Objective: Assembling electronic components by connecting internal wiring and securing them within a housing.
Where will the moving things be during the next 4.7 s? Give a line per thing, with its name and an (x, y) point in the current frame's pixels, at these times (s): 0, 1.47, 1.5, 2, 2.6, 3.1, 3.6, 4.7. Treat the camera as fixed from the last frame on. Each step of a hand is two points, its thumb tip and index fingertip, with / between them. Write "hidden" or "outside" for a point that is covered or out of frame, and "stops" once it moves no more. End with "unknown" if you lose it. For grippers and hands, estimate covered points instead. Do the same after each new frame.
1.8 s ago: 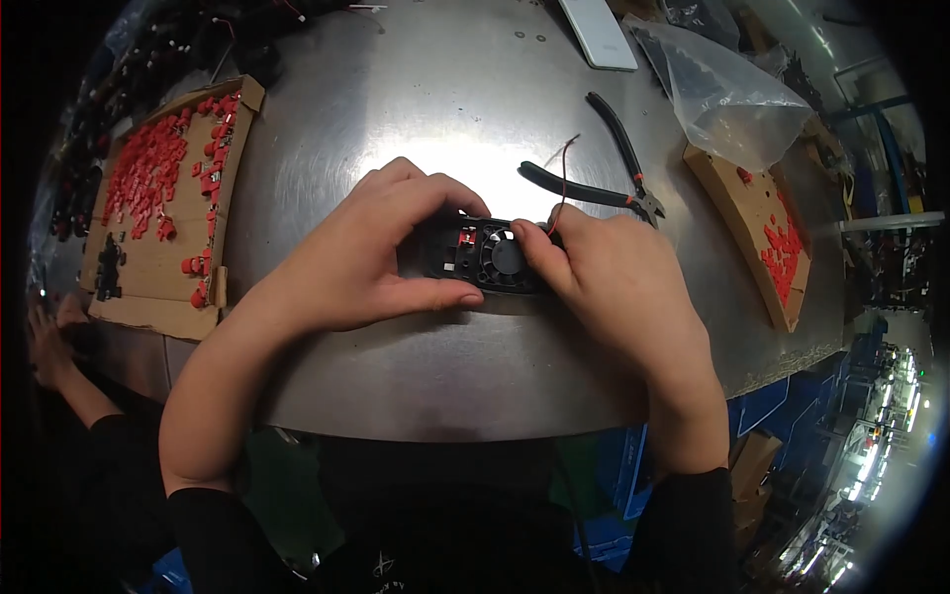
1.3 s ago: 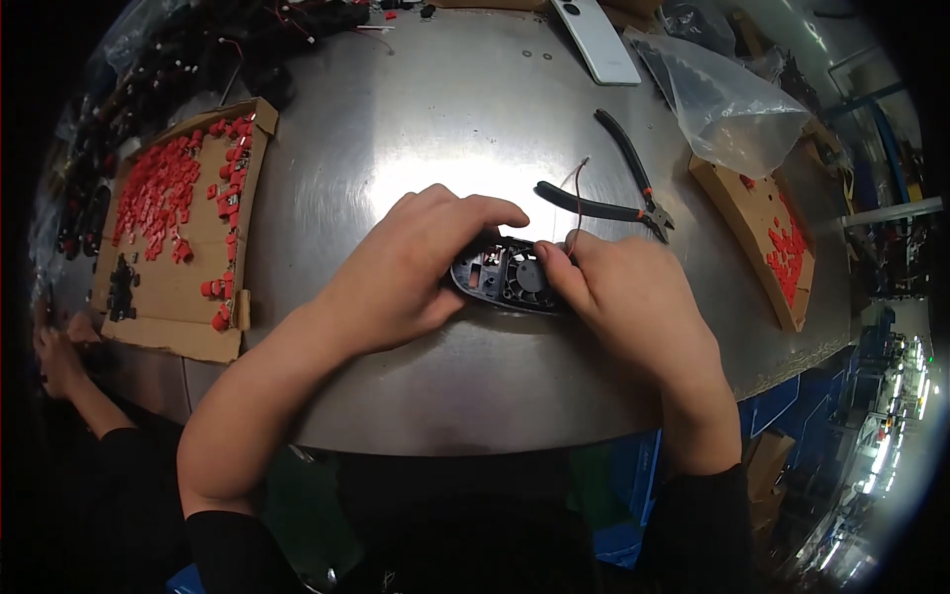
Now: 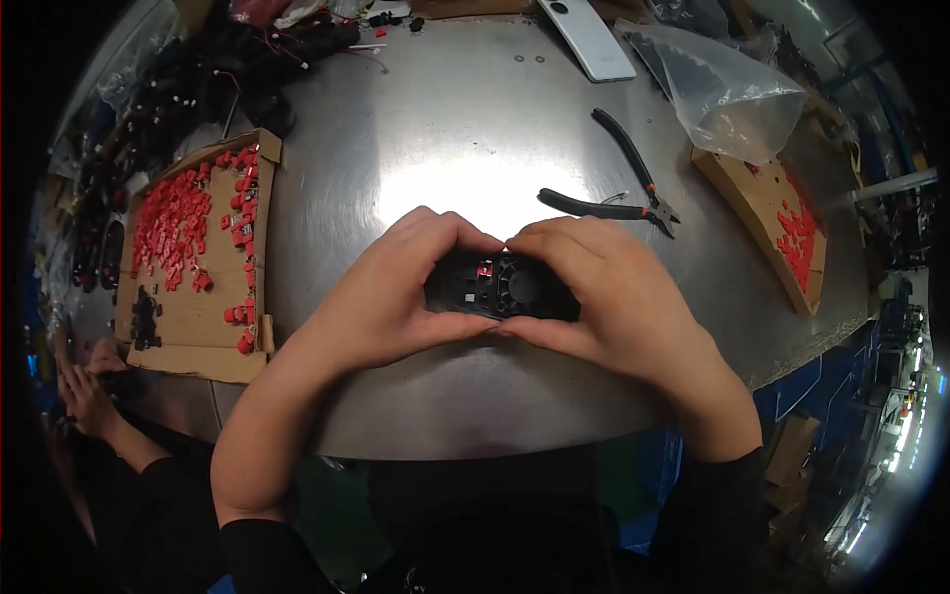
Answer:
black oval fan housing with red switch: (502, 287) (507, 294) (507, 295) (506, 300) (532, 290) (525, 307) (511, 285) (516, 292)
small red button cap: (197, 285) (197, 285) (197, 285) (197, 285) (197, 285) (197, 285) hidden (570, 170)
left hand: (488, 328)/(488, 250) (490, 332)/(484, 211) (489, 336)/(491, 219) (498, 335)/(494, 261) (515, 326)/(511, 254) (517, 315)/(548, 271) (521, 316)/(526, 242) (491, 329)/(482, 254)
right hand: (524, 330)/(520, 243) (540, 343)/(526, 251) (541, 343)/(526, 252) (538, 342)/(518, 257) (548, 335)/(528, 248) (214, 292)/(199, 278) (249, 221)/(237, 202) (573, 190)/(574, 171)

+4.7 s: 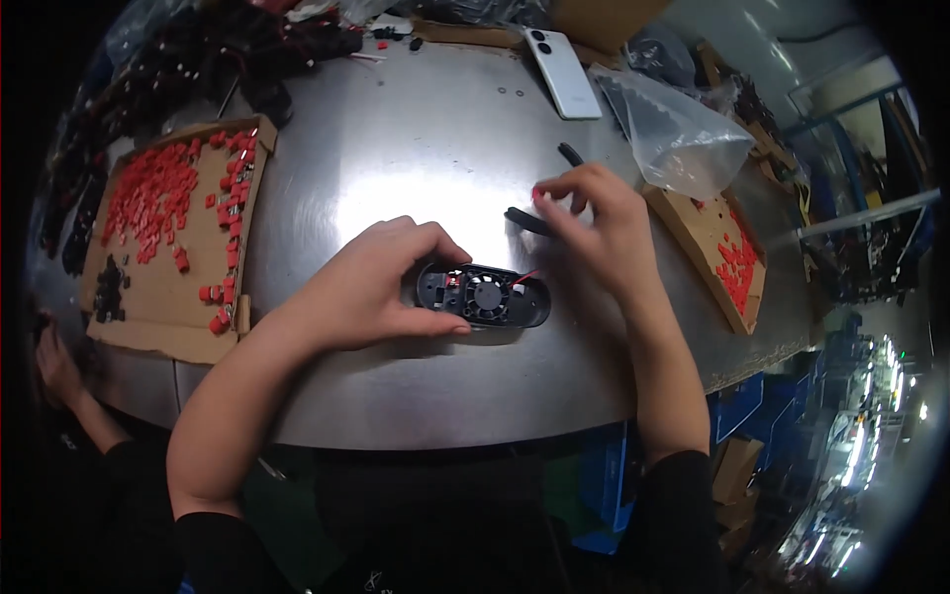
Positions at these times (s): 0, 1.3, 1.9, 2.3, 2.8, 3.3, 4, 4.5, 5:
black oval fan housing with red switch: (482, 296) (448, 286) (479, 294) (510, 346) stops
black-handled cutting pliers: (543, 214) (543, 214) (563, 215) (615, 172) (580, 331) (580, 336) (543, 327) (520, 325) (555, 313)
small red button cap: (537, 193) (459, 274) (457, 279) (490, 331) (495, 326) (498, 327) (500, 325) hidden hidden
left hand: (458, 327)/(454, 260) (464, 326)/(461, 266) (464, 331)/(456, 267) (488, 384)/(493, 315) (495, 374)/(497, 313) (498, 370)/(496, 315) (505, 368)/(501, 315) (504, 369)/(498, 317) (503, 372)/(494, 319)
right hand: (538, 211)/(540, 195) (480, 291)/(471, 275) (574, 232)/(578, 157) (606, 185)/(630, 124) (692, 409)/(618, 286) (678, 423)/(605, 307) (633, 442)/(578, 266) (603, 433)/(534, 269) (682, 332)/(555, 291)

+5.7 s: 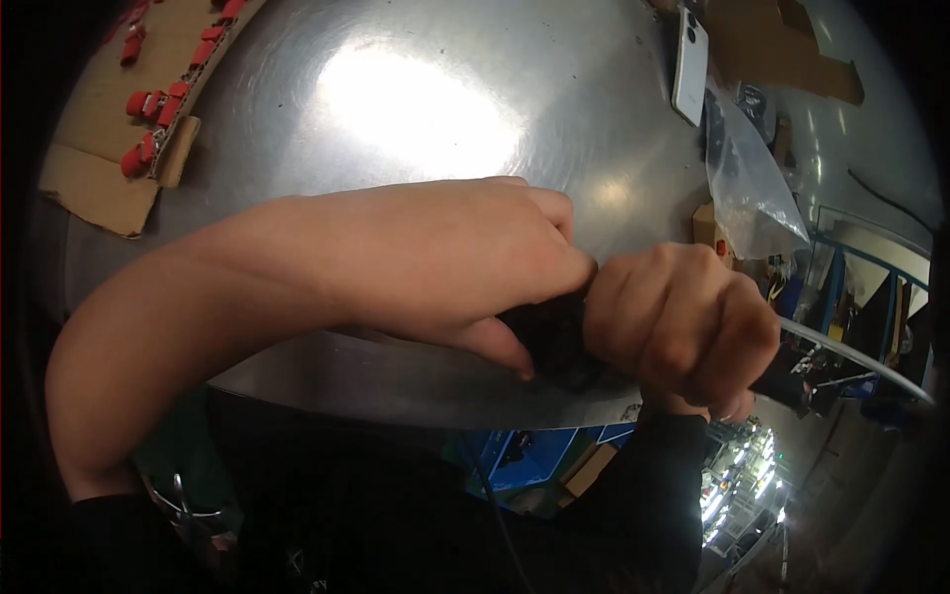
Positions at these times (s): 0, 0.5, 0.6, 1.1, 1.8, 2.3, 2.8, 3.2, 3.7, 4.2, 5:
black oval fan housing with red switch: (555, 337) (563, 346) (573, 351) (564, 326) (559, 298) (565, 311) (560, 315) (556, 314) (562, 309) (553, 318) (547, 311)
black-handled cutting pliers: (764, 379) (764, 373) (764, 372) (763, 366) (658, 405) (671, 384) (675, 412) (665, 431) (694, 418) (722, 380) (699, 383)
small red button cap: hidden hidden hidden (547, 298) (545, 278) (553, 290) stops
left hand: (508, 358)/(536, 300) (517, 348)/(550, 303) (520, 351)/(554, 305) (520, 356)/(551, 291) (541, 333)/(542, 257) (533, 336)/(553, 269) (519, 336)/(548, 280) (529, 340)/(543, 279) (527, 345)/(538, 277) (518, 355)/(561, 284) (525, 345)/(553, 281)
right hand: (748, 434)/(702, 396) (734, 427)/(677, 417) (745, 433)/(679, 421) (784, 452)/(831, 346) (641, 501)/(714, 397) (701, 484)/(733, 350) (724, 459)/(686, 379) (683, 478)/(668, 396) (707, 486)/(706, 396) (778, 431)/(728, 310) (791, 429)/(700, 328)

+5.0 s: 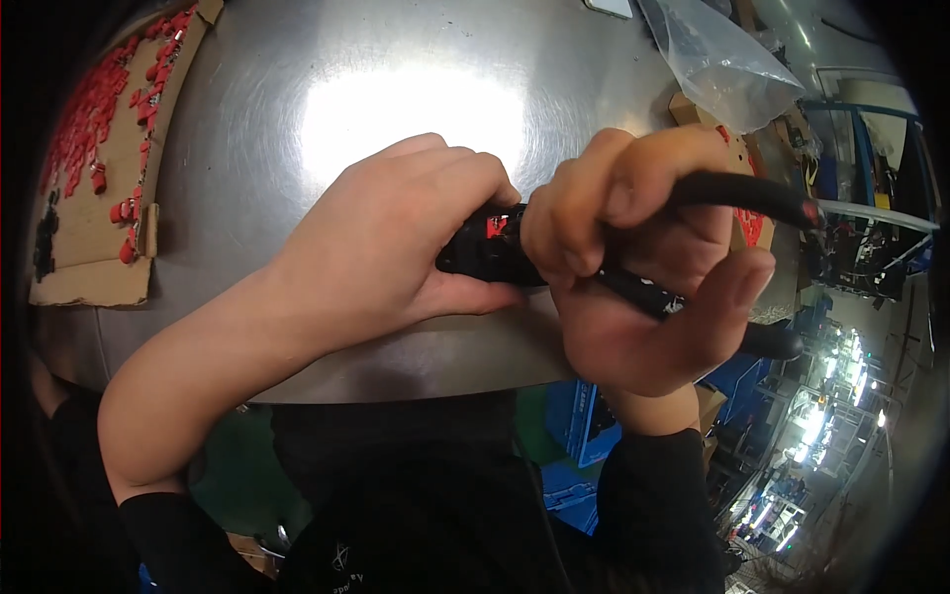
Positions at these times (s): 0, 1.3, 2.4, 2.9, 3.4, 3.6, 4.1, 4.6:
black oval fan housing with red switch: (502, 247) (511, 257) (464, 241) (476, 254) (492, 242) (491, 242) (517, 249) (510, 241)
black-handled cutting pliers: (646, 252) (702, 119) (677, 182) (638, 257) (622, 289) (625, 290) (632, 296) (624, 300)
small red button cap: (497, 227) (487, 225) (477, 245) (493, 259) (497, 249) (494, 250) hidden hidden
left hand: (495, 290)/(491, 213) (471, 293)/(508, 210) (436, 277)/(489, 162) (456, 286)/(472, 228) (469, 280)/(475, 174) (480, 276)/(466, 187) (475, 298)/(497, 181) (475, 293)/(477, 178)
right hand: (829, 285)/(626, 183) (793, 152)/(530, 90) (856, 291)/(707, 42) (782, 501)/(665, 149) (641, 499)/(646, 237) (699, 512)/(667, 235) (741, 519)/(668, 239) (692, 522)/(655, 264)

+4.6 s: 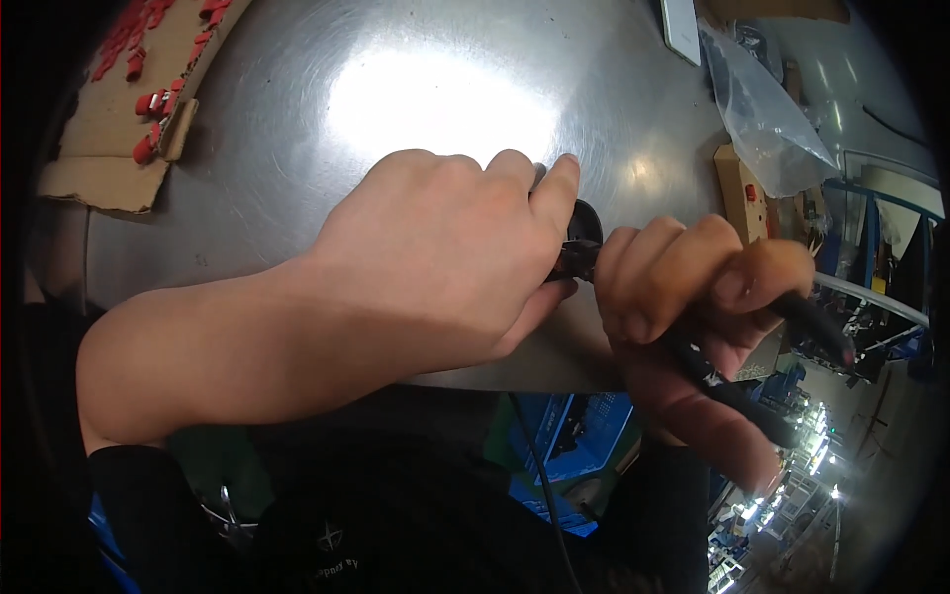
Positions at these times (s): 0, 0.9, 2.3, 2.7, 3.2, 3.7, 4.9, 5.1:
black oval fan housing with red switch: (570, 245) (567, 248) (554, 283) (555, 295) (541, 297) (526, 301) (551, 256) (556, 179)
black-handled cutting pliers: (705, 319) (712, 318) (732, 342) (738, 372) (744, 407) (722, 444) (729, 199) (676, 144)
small red button cap: hidden (564, 259) (556, 290) (556, 301) hidden hidden (551, 262) (582, 196)
left hand: (522, 288)/(550, 175) (526, 283)/(572, 181) (520, 310)/(557, 241) (519, 328)/(551, 248) (530, 332)/(539, 254) (518, 321)/(537, 265) (536, 287)/(575, 188) (538, 231)/(591, 111)
right hand: (721, 530)/(746, 292) (775, 501)/(785, 280) (821, 506)/(796, 287) (790, 518)/(774, 340) (791, 499)/(660, 407) (789, 492)/(634, 468) (827, 224)/(773, 133) (757, 143)/(704, 93)

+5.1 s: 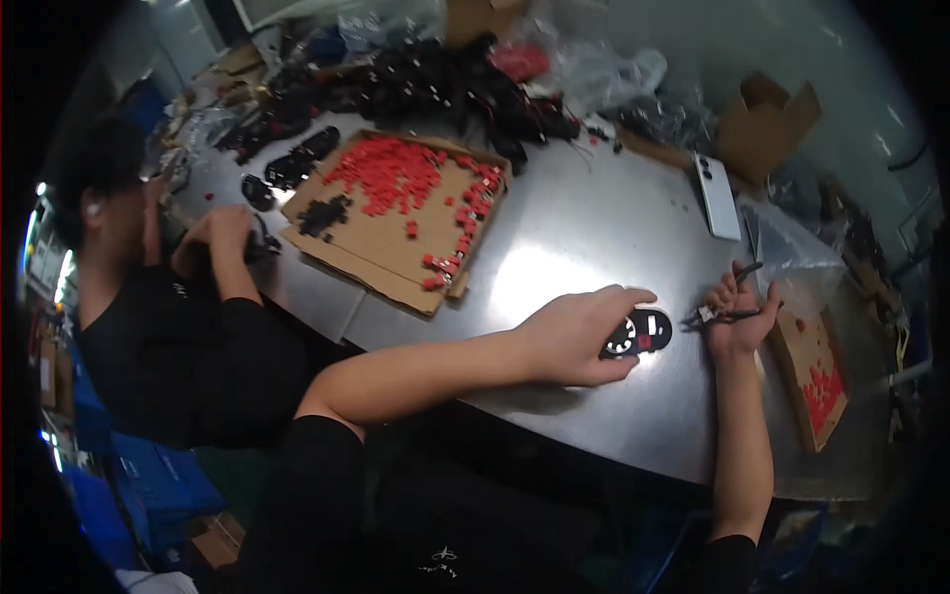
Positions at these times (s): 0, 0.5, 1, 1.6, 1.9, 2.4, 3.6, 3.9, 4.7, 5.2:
black-handled cutting pliers: (721, 306) (716, 291) (727, 304) (683, 304) (698, 302) stops
black oval fan housing with wire: hidden hidden hidden (592, 333) (547, 319) (547, 319) (600, 298) (605, 316) (615, 314) (614, 301)
red switch with metal body: hidden hidden hidden hidden hidden hidden (683, 294) (663, 317) (631, 341) (638, 338)
left hand: (623, 360)/(646, 298) (341, 99)/(340, 108) (546, 153)/(510, 105) (582, 361)/(620, 301) (461, 266)/(483, 234) (444, 244)/(460, 219) (619, 249)/(646, 248) (621, 267)/(649, 259) (623, 272)/(638, 263) (631, 281)/(626, 230)
right hand: (777, 282)/(736, 262) (756, 264)/(717, 248) (765, 277)/(728, 242) (641, 333)/(678, 249) (639, 323)/(690, 243) (666, 296)/(707, 244) (676, 308)/(682, 287) (655, 330)/(667, 306) (627, 352)/(636, 334) (627, 344)/(640, 340)

